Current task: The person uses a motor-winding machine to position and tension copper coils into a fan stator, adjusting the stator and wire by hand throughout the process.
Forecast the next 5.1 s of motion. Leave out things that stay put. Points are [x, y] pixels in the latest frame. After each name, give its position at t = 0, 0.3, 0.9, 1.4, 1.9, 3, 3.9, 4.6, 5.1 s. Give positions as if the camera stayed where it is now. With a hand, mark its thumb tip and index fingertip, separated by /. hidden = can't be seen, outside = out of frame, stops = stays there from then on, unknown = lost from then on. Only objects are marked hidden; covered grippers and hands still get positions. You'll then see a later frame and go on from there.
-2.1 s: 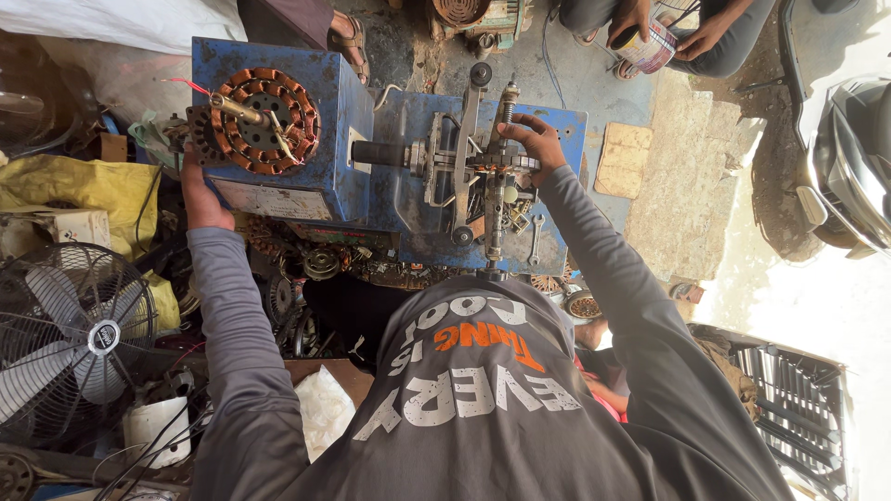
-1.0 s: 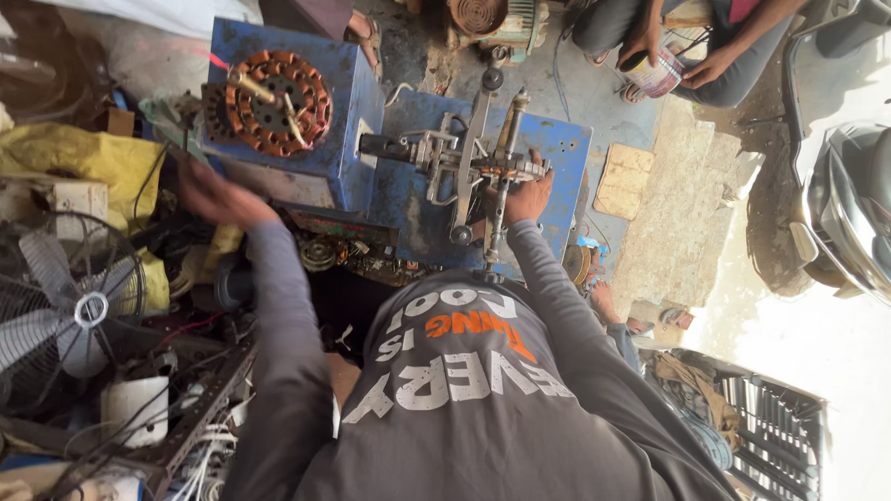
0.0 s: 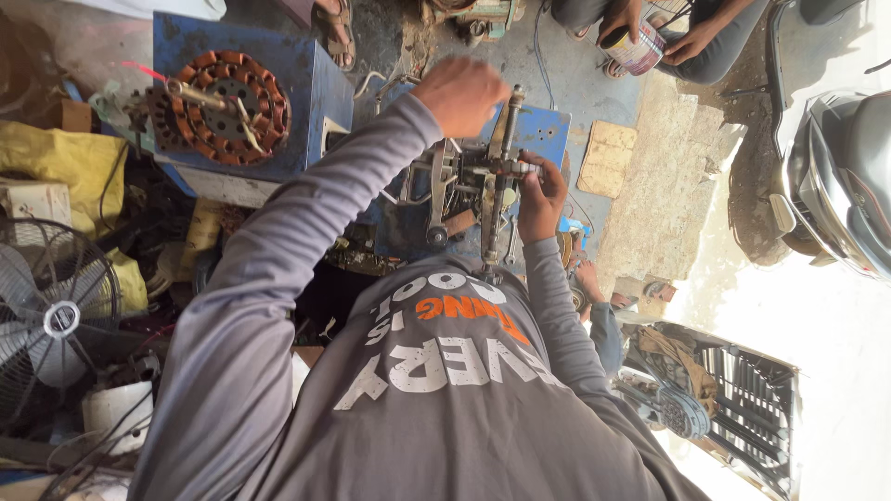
bent metal winding arm: [390, 188] [390, 188] [390, 188] [384, 149] [385, 159] [383, 150] stops
left hand: [492, 115]/[505, 112] [469, 155]/[484, 151] [466, 172]/[486, 138] [408, 237]/[404, 233] [416, 214]/[410, 189] [408, 234]/[406, 232] [399, 225]/[408, 225] [486, 145]/[501, 130] [514, 131]/[503, 127]
right hand: [530, 176]/[530, 161] [542, 179]/[534, 166] [505, 180]/[525, 162] [511, 178]/[531, 162] [511, 178]/[530, 161] [510, 174]/[527, 157] [478, 183]/[465, 172] [509, 180]/[530, 153] [504, 178]/[528, 144]

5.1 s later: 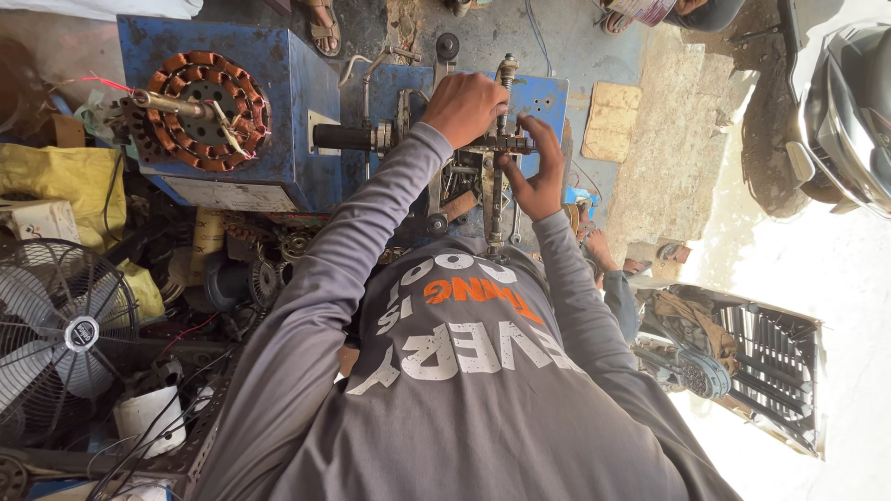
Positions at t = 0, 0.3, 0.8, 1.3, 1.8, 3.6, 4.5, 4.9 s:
fan stator with partial copper windings: [501, 143] [504, 138] [511, 139] [506, 141] [511, 139] [484, 141] [478, 135] [489, 133]
left hand: [508, 107]/[496, 103] [507, 96]/[493, 97] [494, 150]/[490, 143] [480, 183]/[477, 183] [490, 117]/[480, 108] unknown
right hand: [500, 158]/[523, 120] [505, 151]/[511, 125] [536, 144]/[510, 133] [500, 174]/[497, 158] [488, 174]/[496, 146] [504, 140]/[494, 129] [497, 118]/[492, 112] [530, 75]/[517, 89]

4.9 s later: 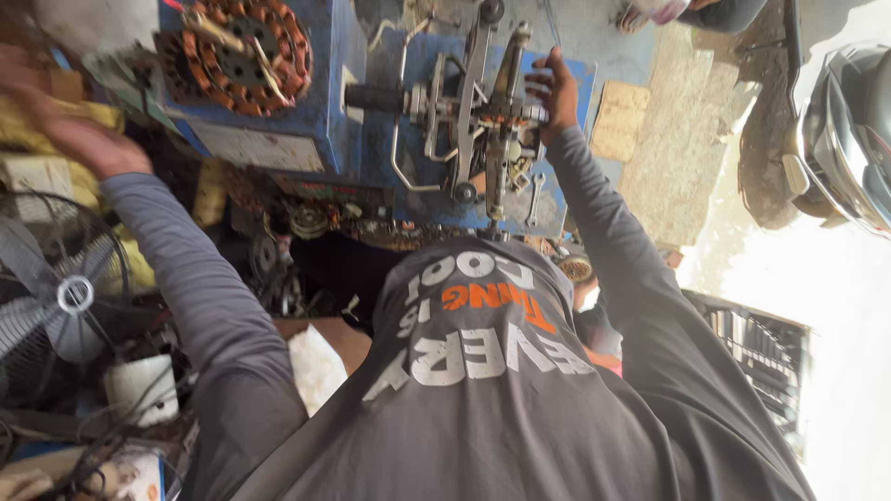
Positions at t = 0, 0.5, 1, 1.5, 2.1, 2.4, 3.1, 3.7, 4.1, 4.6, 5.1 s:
left hand: [25, 101]/[20, 76] [113, 89]/[127, 63] [171, 89]/[186, 74] [181, 138]/[151, 136] [372, 202]/[378, 197] [370, 205]/[377, 201] [153, 120]/[149, 114] [155, 91]/[170, 72] [160, 93]/[177, 76] stops
right hand: [554, 56]/[539, 71] [524, 59]/[525, 67] [524, 58]/[523, 70] [523, 59]/[523, 65] [505, 93]/[513, 73] [501, 92]/[509, 75] [503, 89]/[508, 73] stops

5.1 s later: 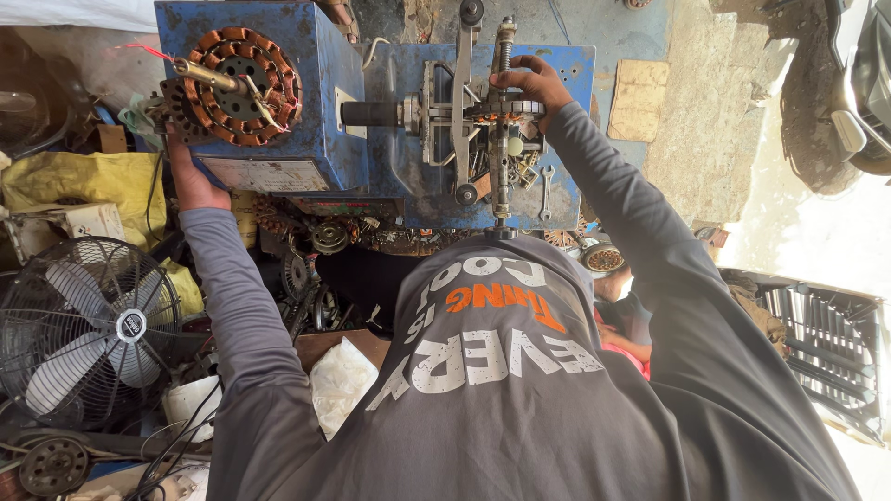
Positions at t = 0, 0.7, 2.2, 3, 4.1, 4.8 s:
right hand: [496, 82]/[507, 62] [496, 83]/[508, 61] [497, 84]/[507, 62] [509, 72]/[515, 63] [667, 10]/outside [505, 89]/[514, 75]

